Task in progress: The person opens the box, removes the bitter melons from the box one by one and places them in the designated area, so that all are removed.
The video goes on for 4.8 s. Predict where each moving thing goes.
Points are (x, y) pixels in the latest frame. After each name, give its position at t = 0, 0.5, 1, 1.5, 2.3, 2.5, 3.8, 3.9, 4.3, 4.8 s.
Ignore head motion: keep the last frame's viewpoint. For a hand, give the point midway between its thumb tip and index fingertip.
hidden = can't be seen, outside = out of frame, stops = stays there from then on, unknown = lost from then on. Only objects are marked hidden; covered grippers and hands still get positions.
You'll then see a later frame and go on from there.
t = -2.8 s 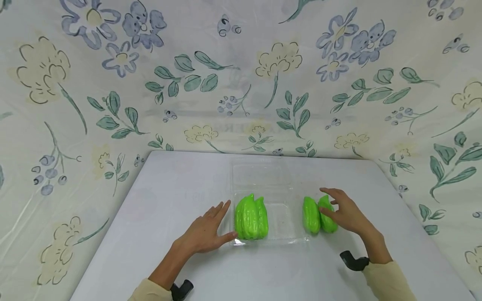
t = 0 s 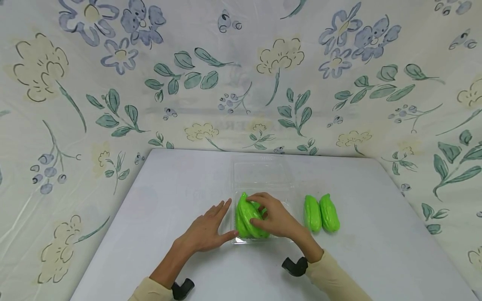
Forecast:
green bitter melon: (250, 215) (259, 208) (278, 201) (307, 197) (337, 197) (344, 201) (343, 212) stops
right hand: (243, 210) (253, 203) (273, 195) (303, 190) (334, 190) (340, 194) (339, 204) (340, 203) (337, 196) (320, 191)

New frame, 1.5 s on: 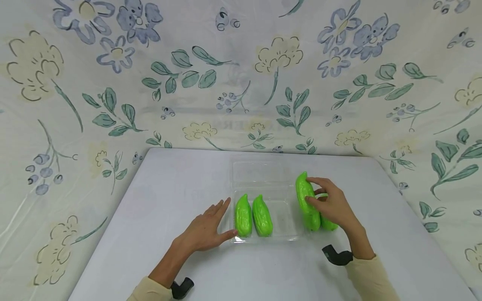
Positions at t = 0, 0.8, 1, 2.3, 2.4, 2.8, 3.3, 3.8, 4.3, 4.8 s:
green bitter melon: (306, 196) (336, 196) (343, 201) (342, 212) stops
right hand: (301, 189) (333, 190) (339, 193) (338, 203) (338, 202) (335, 195) (319, 191) (296, 192) (268, 201) (257, 207)

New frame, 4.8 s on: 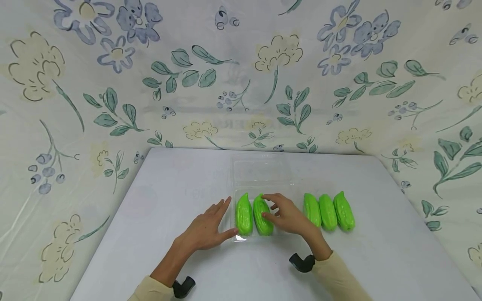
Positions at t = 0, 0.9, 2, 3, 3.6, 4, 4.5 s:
green bitter melon: (263, 216) (262, 215) (308, 197) (362, 205) (358, 211) stops
right hand: (257, 206) (253, 207) (302, 188) (358, 198) (351, 203) (355, 200) (341, 188)

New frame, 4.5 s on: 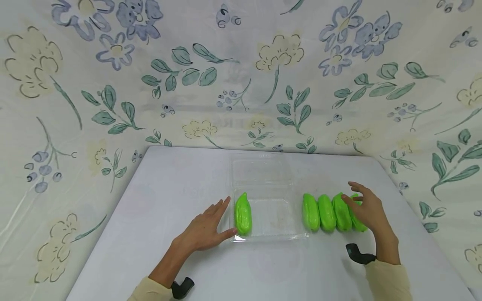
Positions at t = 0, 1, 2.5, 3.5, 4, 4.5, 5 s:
green bitter melon: (243, 215) (243, 215) (252, 208) (311, 187) (357, 190) (380, 206) (370, 214)
right hand: (341, 189) (271, 190) (244, 204) (307, 182) (354, 183) (376, 199) (367, 206)

